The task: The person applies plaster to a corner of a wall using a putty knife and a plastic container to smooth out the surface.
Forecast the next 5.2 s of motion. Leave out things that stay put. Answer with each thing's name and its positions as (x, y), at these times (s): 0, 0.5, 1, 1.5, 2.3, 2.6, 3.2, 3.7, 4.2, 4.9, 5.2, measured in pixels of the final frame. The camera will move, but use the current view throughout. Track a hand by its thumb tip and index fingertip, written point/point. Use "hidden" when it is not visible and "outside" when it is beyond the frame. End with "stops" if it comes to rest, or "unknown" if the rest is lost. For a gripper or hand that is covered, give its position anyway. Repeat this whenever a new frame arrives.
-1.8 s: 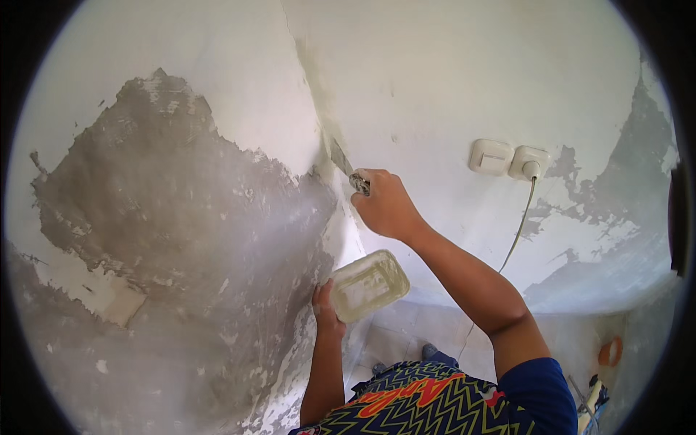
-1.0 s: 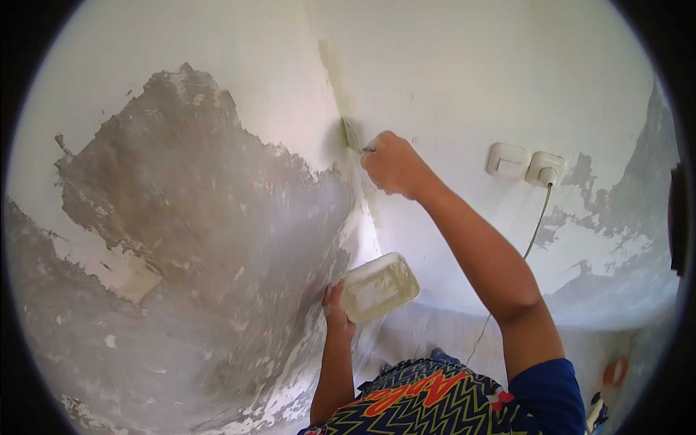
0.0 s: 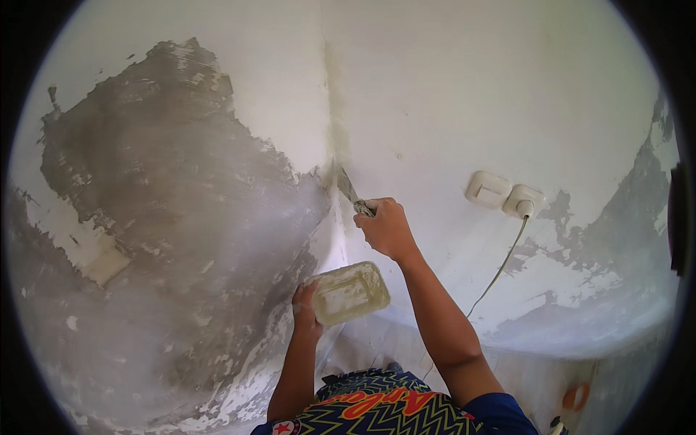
metal putty knife: (352, 195) (338, 209) (419, 281) (406, 278) (405, 295) (415, 301) (431, 293) (394, 309) (422, 286) (380, 329) (372, 328)
rectangular plastic plaster container: (348, 294) (338, 304) (355, 277) (372, 272) (369, 259) (354, 246) (369, 264) (365, 258) (356, 265) (356, 307) (349, 304)
left hand: (316, 282)/(317, 279) (304, 295)/(303, 291) (313, 276)/(316, 270) (329, 270)/(343, 259) (326, 258)/(337, 245) (313, 249)/(325, 236) (323, 265)/(336, 249) (324, 264)/(339, 250) (317, 263)/(321, 251) (338, 287)/(331, 288) (330, 294)/(326, 294)
right hand: (361, 217)/(366, 222) (342, 231)/(345, 225) (430, 296)/(418, 295) (411, 301)/(422, 288) (408, 315)/(417, 306) (419, 318)/(426, 311) (439, 311)/(424, 310) (404, 318)/(398, 324) (430, 307)/(427, 305) (392, 333)/(395, 345) (383, 324)/(376, 334)

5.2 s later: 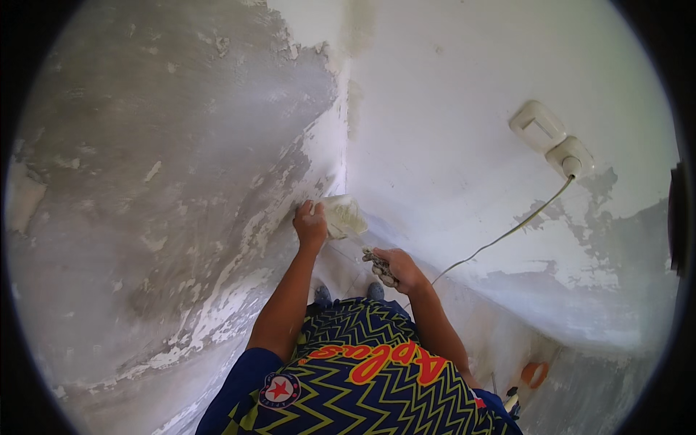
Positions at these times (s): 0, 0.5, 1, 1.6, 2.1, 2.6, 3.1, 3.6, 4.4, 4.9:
metal putty knife: (363, 250) (399, 174) (436, 61) (456, 147) (451, 126) (463, 178) (461, 181) (418, 217) (457, 136) outside
rectangular plastic plaster container: (340, 217) (343, 210) (356, 140) (363, 87) (401, 118) (373, 109) (395, 171) (385, 201) (389, 206) (381, 118)
left hand: (321, 204)/(315, 202) (306, 206)/(313, 206) (293, 140)/(308, 137) (304, 91)/(334, 93) (343, 107)/(363, 113) (308, 112)/(322, 112) (373, 130)/(368, 128) (382, 153)/(378, 170) (373, 153)/(380, 166) (316, 91)/(348, 95)
right hand: (376, 248)/(367, 258) (405, 197)/(390, 189) (456, 102)/(444, 74) (490, 177)/(492, 154) (469, 171)/(473, 145) (485, 216)/(493, 190) (498, 199)/(512, 195) (440, 203)/(437, 205) (502, 150)/(477, 147) outside

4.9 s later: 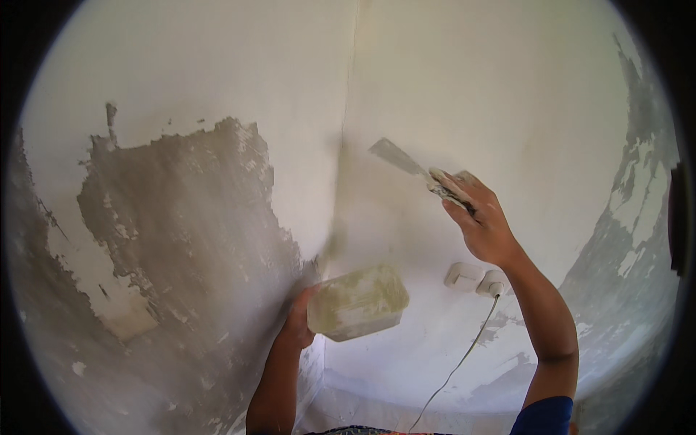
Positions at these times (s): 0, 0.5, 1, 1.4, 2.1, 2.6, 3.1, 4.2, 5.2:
metal putty knife: (415, 170) (377, 141) (376, 137) (377, 138) (378, 140) (375, 148) (372, 144) (389, 126) (369, 116)
rectangular plastic plaster container: (358, 302) (352, 312) (351, 317) (354, 316) (372, 321) (348, 324) (351, 324) (362, 322) (377, 317)
left hand: (313, 287)/(333, 288) (310, 296)/(328, 298) (308, 301)/(327, 302) (314, 300)/(332, 302) (330, 309)/(349, 303) (307, 345)/(319, 310) (312, 311)/(329, 310) (316, 348)/(331, 304) (342, 306)/(358, 301)
right hand: (444, 203)/(435, 173) (421, 163)/(398, 145) (420, 159)/(398, 142) (415, 160)/(397, 143) (414, 161)/(407, 148) (412, 168)/(393, 149) (409, 168)/(391, 150) (422, 144)/(417, 135) (404, 138)/(408, 139)

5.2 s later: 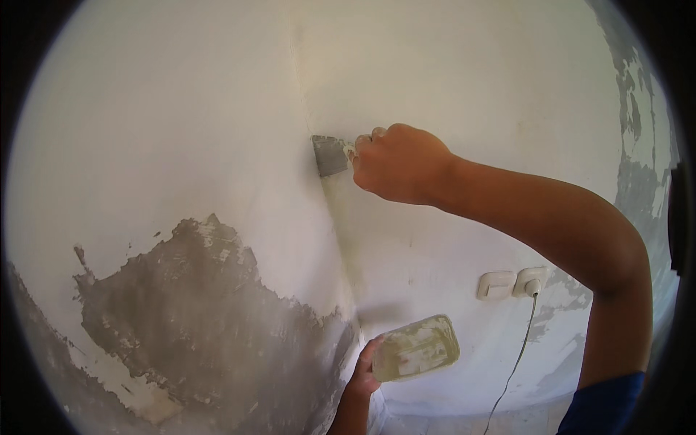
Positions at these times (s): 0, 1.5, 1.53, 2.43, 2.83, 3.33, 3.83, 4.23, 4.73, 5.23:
metal putty knife: (340, 153) (407, 276) (410, 287) (455, 380) (436, 391) (423, 434) (432, 392) (434, 390) (426, 398) (410, 393)
rectangular plastic plaster container: (414, 348) (383, 355) (382, 356) (377, 377) (378, 400) (389, 418) (394, 403) (395, 391) (385, 385) (385, 389)
left hand: (375, 346)/(392, 337) (329, 366)/(346, 354) (327, 369)/(345, 356) (342, 386)/(340, 376) (347, 400)/(347, 394) (371, 407)/(358, 415) (368, 411)/(363, 405) (364, 399)/(365, 398) (370, 393)/(360, 384) (362, 399)/(358, 386)
right hand: (384, 164)/(388, 163) (449, 282)/(434, 259) (452, 300)/(435, 275) (467, 393)/(464, 375) (451, 398)/(447, 400) (435, 431)/outside (446, 397)/(437, 404) (444, 399)/(436, 385) (443, 399)/(438, 407) (427, 397)/(422, 404)

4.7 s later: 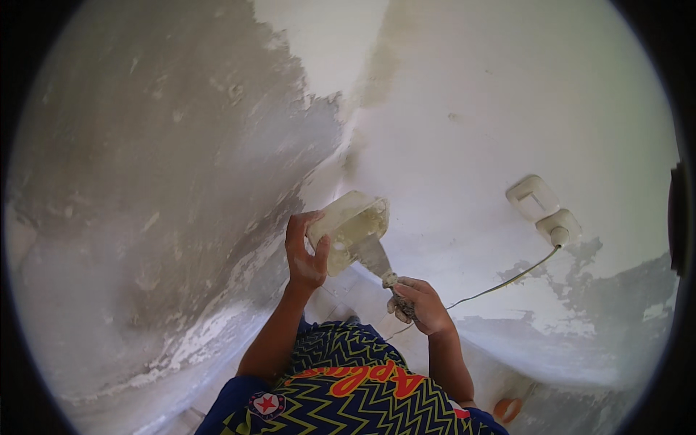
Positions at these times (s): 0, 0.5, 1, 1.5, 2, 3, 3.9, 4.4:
metal putty knife: (382, 270) (368, 252) (387, 249) (408, 239) (516, 154) hidden hidden hidden
rectangular plastic plaster container: (348, 231) (346, 237) (348, 223) (353, 220) (379, 182) (407, 176) (382, 186) (376, 190)
left hand: (327, 235)/(319, 217) (315, 240)/(316, 218) (296, 212)/(317, 202) (307, 205)/(320, 200) (321, 166)/(340, 168) (348, 151)/(363, 149) (323, 167)/(337, 163) (318, 170)/(330, 168)
right hand: (399, 282)/(388, 287) (383, 269)/(374, 274) (396, 274)/(390, 270) (416, 268)/(420, 252) (528, 199)/(503, 178) unknown

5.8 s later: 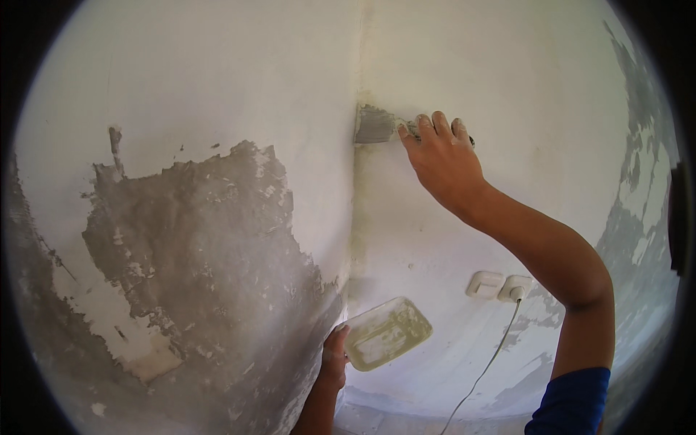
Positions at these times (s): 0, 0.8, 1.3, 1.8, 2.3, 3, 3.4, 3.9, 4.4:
metal putty knife: (388, 125) (404, 127) (392, 128) (385, 154) (378, 187) (380, 173) (393, 160) (383, 164) (398, 144)
rectangular plastic plaster container: (386, 334) (392, 330) (385, 332) (392, 338) (383, 352) (372, 359) stops
left hand: (345, 328)/(348, 325) (353, 325)/(359, 320) (347, 329)/(350, 327) (357, 333)/(361, 332) (360, 345)/(365, 343) (343, 355)/(348, 355) stops
right hand: (423, 148)/(408, 129) (442, 150)/(423, 127) (424, 162)/(414, 143) (386, 202)/(389, 170) (367, 236)/(378, 203) (371, 216)/(379, 187) (392, 205)/(399, 174) (379, 207)/(386, 181) (418, 183)/(412, 150)

